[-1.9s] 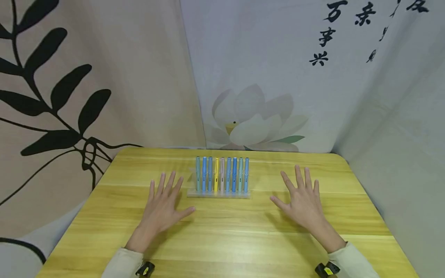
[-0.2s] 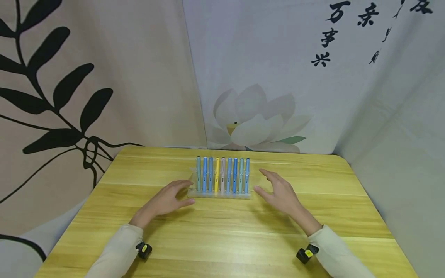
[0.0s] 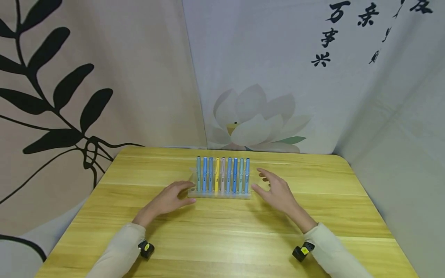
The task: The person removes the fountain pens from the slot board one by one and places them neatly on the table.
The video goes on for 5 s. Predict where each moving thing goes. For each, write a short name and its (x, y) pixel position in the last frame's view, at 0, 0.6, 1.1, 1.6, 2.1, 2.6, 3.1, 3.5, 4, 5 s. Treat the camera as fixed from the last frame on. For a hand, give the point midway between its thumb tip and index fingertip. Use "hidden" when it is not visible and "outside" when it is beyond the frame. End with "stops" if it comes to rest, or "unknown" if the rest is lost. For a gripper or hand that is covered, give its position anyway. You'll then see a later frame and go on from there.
grey-blue fountain pen: (247, 175) (247, 175) (247, 176) (247, 176) (252, 171) (262, 170) (269, 173) (273, 176) (276, 182) (277, 189)
right hand: (250, 176) (246, 172) (243, 175) (242, 175) (247, 168) (257, 167) (264, 168) (268, 172) (271, 178) (272, 185)

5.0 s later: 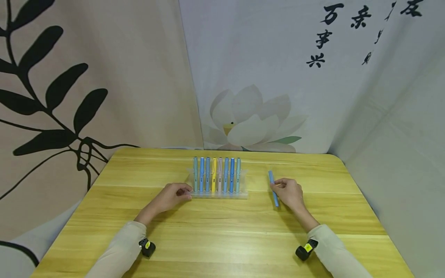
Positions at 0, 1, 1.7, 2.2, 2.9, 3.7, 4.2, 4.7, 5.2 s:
right hand: (269, 184) (267, 188) (266, 189) (266, 181) (246, 178) (233, 176) (233, 176) (234, 174) (237, 172)

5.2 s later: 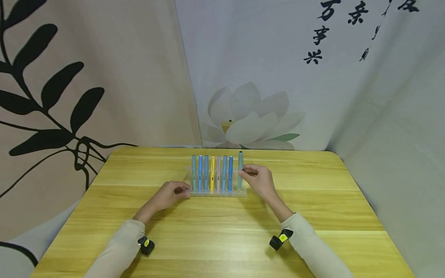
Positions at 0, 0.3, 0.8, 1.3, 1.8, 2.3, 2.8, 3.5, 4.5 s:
light teal fountain pen: (240, 170) (244, 168) (255, 168) (265, 170) (272, 173) (277, 180) (277, 185) (276, 188) (274, 190)
right hand: (235, 170) (240, 168) (250, 166) (259, 168) (266, 171) (271, 177) (272, 181) stops

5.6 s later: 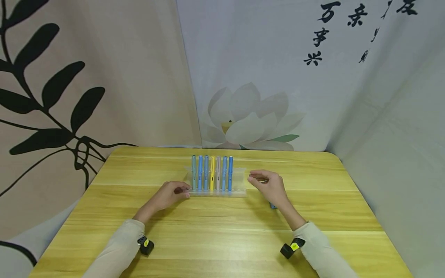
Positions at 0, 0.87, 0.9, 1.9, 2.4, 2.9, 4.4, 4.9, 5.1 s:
deep blue fountain pen: (230, 174) (230, 174) (230, 174) (232, 172) (235, 169) (248, 167) (281, 178) (282, 184) (282, 186)
right hand: (245, 176) (227, 175) (227, 174) (227, 172) (231, 169) (243, 166) (275, 174) (277, 181) (277, 182)

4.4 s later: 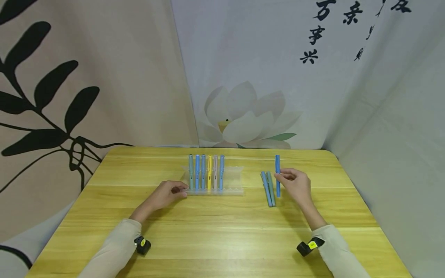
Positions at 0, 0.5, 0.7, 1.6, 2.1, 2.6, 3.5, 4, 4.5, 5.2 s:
deep blue fountain pen: (278, 176) (279, 183) (279, 184) (276, 189) stops
right hand: (272, 173) (274, 179) (274, 180) (271, 185) (271, 185) (269, 175) (240, 173) (226, 176) (219, 174) (216, 173)

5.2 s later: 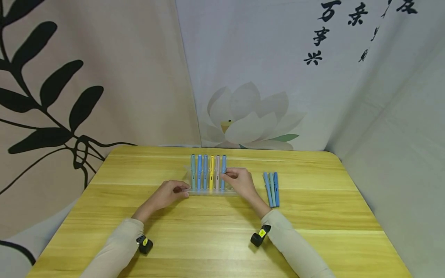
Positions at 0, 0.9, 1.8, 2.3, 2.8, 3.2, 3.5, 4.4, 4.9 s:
light blue fountain pen: (224, 173) (226, 169) (244, 164) (256, 165) (269, 169) (278, 173) (282, 177) (285, 187) (284, 189)
right hand: (218, 173) (221, 169) (239, 164) (252, 164) (264, 168) (273, 170) (277, 174) (280, 184) (279, 186)

